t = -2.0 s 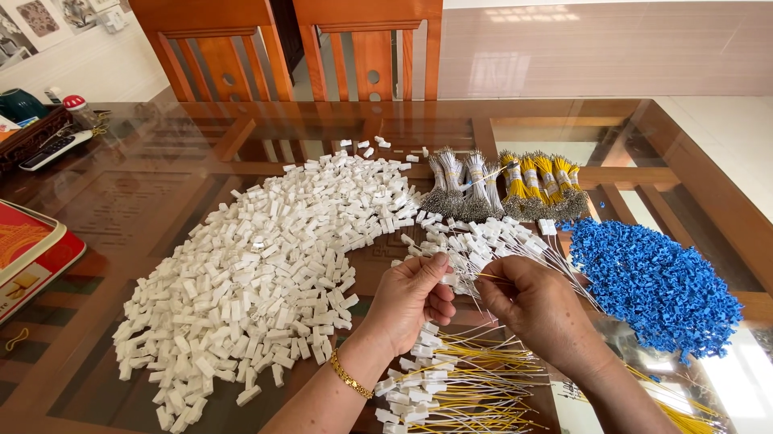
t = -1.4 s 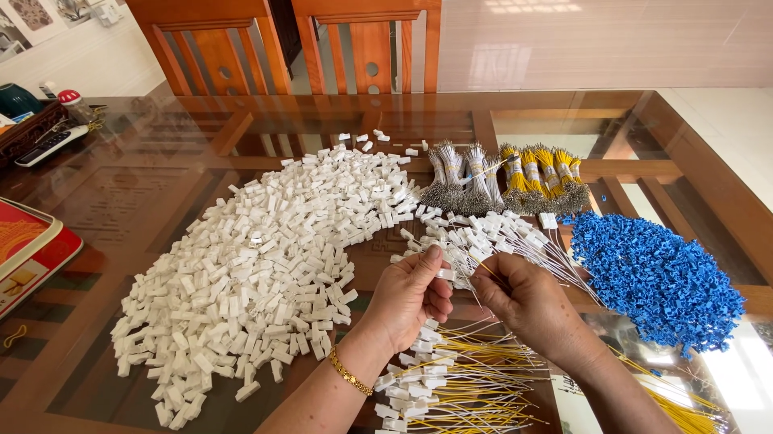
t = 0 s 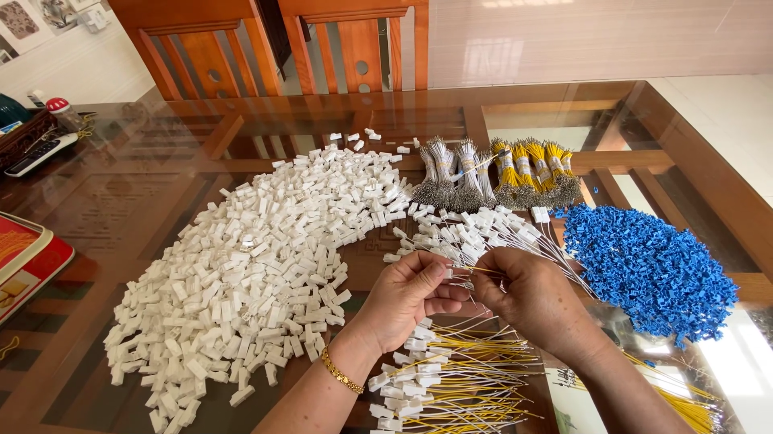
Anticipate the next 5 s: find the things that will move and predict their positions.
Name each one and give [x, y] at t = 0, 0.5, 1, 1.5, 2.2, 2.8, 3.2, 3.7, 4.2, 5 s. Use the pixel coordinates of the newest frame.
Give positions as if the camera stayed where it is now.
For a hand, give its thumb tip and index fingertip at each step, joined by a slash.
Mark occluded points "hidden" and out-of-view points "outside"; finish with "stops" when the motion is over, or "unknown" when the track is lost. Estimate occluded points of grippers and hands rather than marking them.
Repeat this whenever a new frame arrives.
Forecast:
left hand: [440, 264]/[446, 265] [439, 261]/[446, 262] [442, 266]/[450, 265] [445, 266]/[452, 266] [439, 265]/[450, 261] [440, 266]/[452, 261] [441, 267]/[453, 261] [450, 274]/[459, 270] [449, 279]/[457, 273] [472, 290]/[475, 280]
right hand: [479, 288]/[480, 283] [485, 280]/[486, 276] [477, 287]/[480, 278] [475, 286]/[478, 277] [479, 289]/[480, 279] [481, 284]/[483, 275] [481, 288]/[482, 279] [474, 289]/[475, 279] [475, 283]/[475, 282] [514, 256]/[511, 250]

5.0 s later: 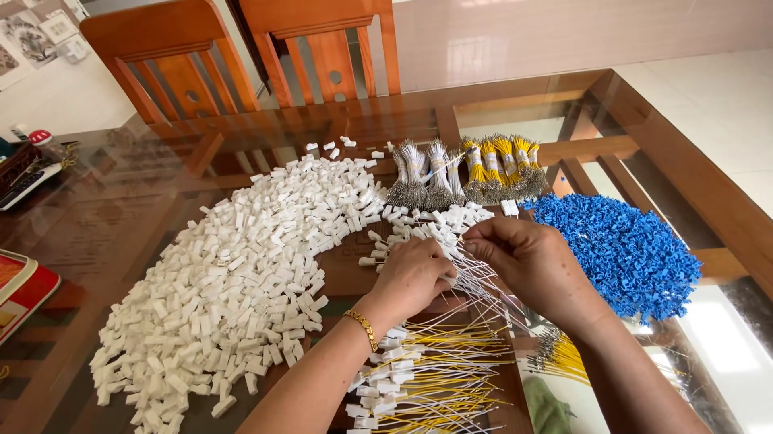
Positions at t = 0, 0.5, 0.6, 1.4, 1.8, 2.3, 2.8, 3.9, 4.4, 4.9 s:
white connector with white wire: hidden hidden hidden [413, 269] [411, 275] [412, 277] [417, 279] [410, 316] hidden hidden
small bunch of yellow wires: hidden hidden hidden hidden hidden hidden hidden [593, 325] [661, 283] [697, 256]
left hand: [446, 287]/[448, 277] [451, 280]/[445, 270] [452, 282]/[446, 272] [404, 264]/[413, 257] [401, 275]/[415, 269] [401, 275]/[408, 267] [406, 274]/[412, 270] [405, 322]/[414, 309] [579, 402]/[583, 399] [694, 370]/[667, 348]
right hand: [472, 251]/[469, 245] [474, 247]/[471, 241] [474, 247]/[471, 241] [450, 265]/[448, 263] [444, 283]/[444, 285] [434, 283]/[431, 281] [432, 287]/[432, 282] [607, 337]/[611, 345] [666, 288]/[645, 296] [710, 264]/[687, 269]

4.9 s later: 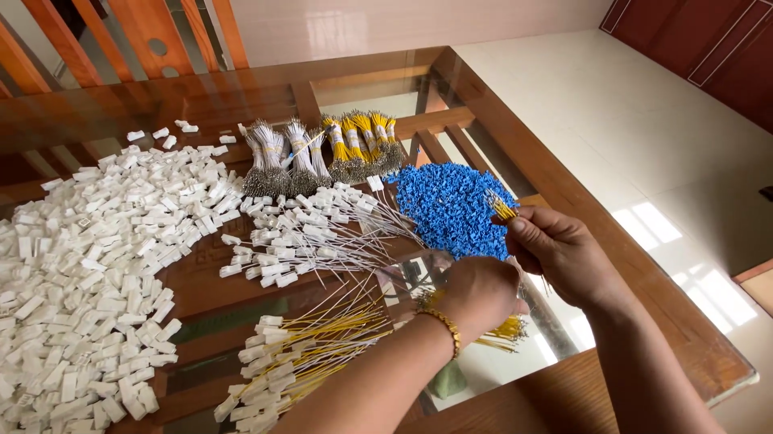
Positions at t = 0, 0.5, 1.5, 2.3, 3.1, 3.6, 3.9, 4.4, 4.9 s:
small bunch of yellow wires: [506, 212] [515, 212] [374, 239] [358, 210] [356, 216] [352, 228] [319, 264] [305, 311] [297, 300]
white connector with white wire: hidden hidden hidden hidden hidden [247, 213] [246, 279] [249, 298] [253, 324]
left hand: [519, 305]/[501, 291] [507, 264]/[498, 271] [271, 233]/[283, 232] [266, 231]/[276, 224] [236, 231]/[238, 223] [249, 222]/[246, 237] [244, 281]/[243, 273] [243, 311]/[249, 293] [246, 331]/[245, 304]
right hand: [515, 218]/[501, 224] [524, 219]/[511, 224] [374, 255]/[367, 258] [343, 227]/[345, 237] [345, 239]/[346, 246] [339, 249]/[344, 259] [310, 284]/[306, 281] [302, 322]/[296, 304] [294, 320]/[310, 319]

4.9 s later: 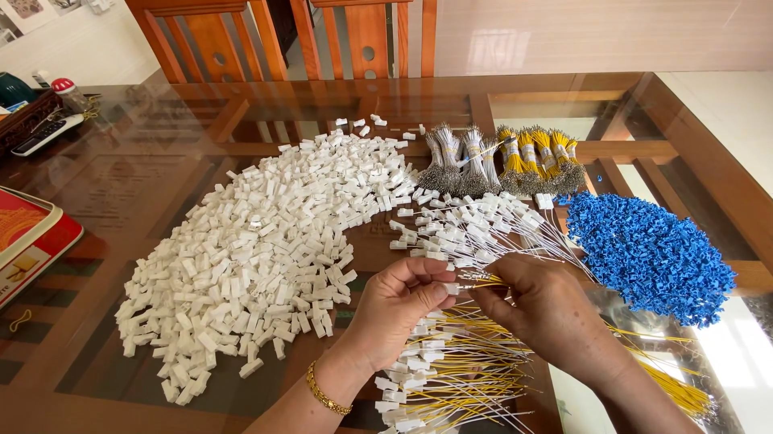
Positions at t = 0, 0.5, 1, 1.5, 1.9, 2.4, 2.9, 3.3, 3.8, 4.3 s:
small bunch of yellow wires: [488, 281] [484, 290] [488, 285] [544, 235] [548, 232] [507, 272] [501, 295] [494, 283] [478, 300] [686, 149]
white connector with white wire: hidden hidden hidden hidden [414, 188] [447, 282] [451, 290] [453, 295] [453, 303] [441, 299]
left hand: [444, 293]/[448, 270] [449, 299]/[449, 284] [450, 308]/[451, 296] [408, 205]/[413, 198] [416, 200]/[414, 196] [453, 296]/[457, 278] [437, 285]/[453, 289] [441, 290]/[452, 289] [446, 301]/[453, 300] [441, 295]/[437, 291]
right hand: [481, 298]/[495, 301] [477, 304]/[490, 307] [481, 301]/[479, 305] [542, 245]/[536, 252] [527, 250]/[520, 253] [488, 288]/[491, 287] [495, 306]/[496, 295] [480, 304]/[484, 302] [473, 312]/[471, 302] [655, 163]/[625, 171]

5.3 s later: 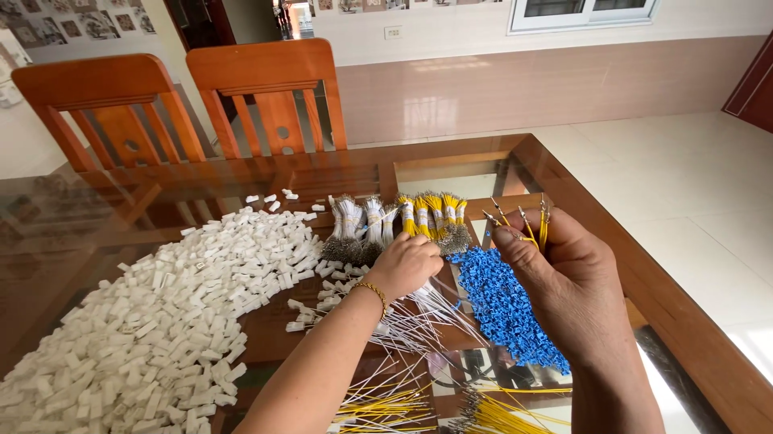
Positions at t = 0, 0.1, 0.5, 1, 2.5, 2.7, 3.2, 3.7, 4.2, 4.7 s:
small bunch of yellow wires: [529, 231] [520, 236] [381, 305] [355, 336] [359, 346] [364, 343] [356, 355] [357, 351] [338, 363] [420, 270]
white connector with white wire: hidden hidden [315, 319] [309, 365] [309, 372] [306, 368] [309, 370] [306, 369] [312, 371] [295, 409]
left hand: [430, 269]/[425, 270] [425, 257]/[414, 265] [319, 327]/[322, 314] [302, 370]/[307, 367] [302, 354]/[316, 358] [298, 350]/[311, 363] [297, 347]/[311, 363] [296, 347]/[308, 363] [305, 352]/[309, 372] [300, 383]/[278, 414]
right hand: [504, 236]/[498, 237] [495, 239]/[489, 241] [366, 326]/[367, 323] [340, 366]/[341, 356] [348, 369]/[348, 368] [348, 367]/[350, 362] [348, 377]/[357, 371] [348, 376]/[355, 378] [336, 382]/[339, 372] [406, 283]/[393, 284]

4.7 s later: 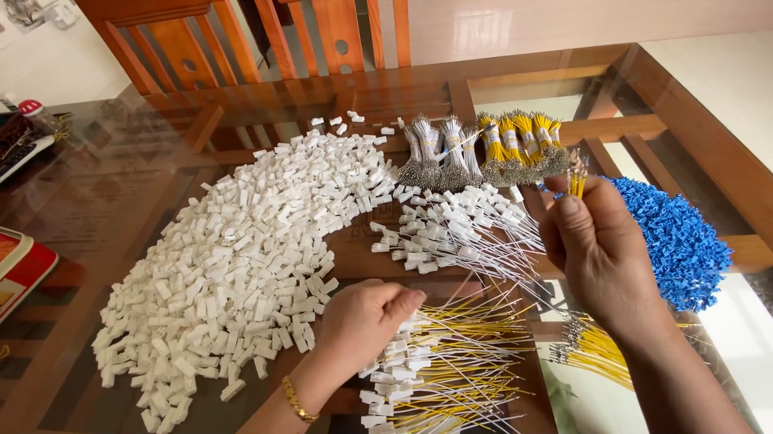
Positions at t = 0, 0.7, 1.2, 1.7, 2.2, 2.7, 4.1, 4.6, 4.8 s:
small bunch of yellow wires: [576, 184] [533, 210] [488, 244] [497, 244] [487, 248] [480, 252] [526, 213] [525, 212] [517, 221]
white connector with white wire: hidden hidden hidden hidden hidden hidden [391, 244] [421, 253] [423, 254]
left hand: [419, 294]/[395, 319] [476, 255]/[467, 254] [455, 251]/[458, 246] [437, 262]/[446, 250] [440, 264]/[445, 248] [440, 266]/[444, 258] [380, 250]/[383, 236] [422, 247]/[422, 245] [427, 263]/[428, 242]
right hand: [558, 198]/[536, 201] [525, 224]/[520, 241] [479, 260]/[480, 262] [478, 264]/[480, 270] [477, 267]/[477, 271] [478, 272]/[484, 273] [520, 226]/[518, 231] [517, 227]/[517, 235] [508, 236]/[508, 241]

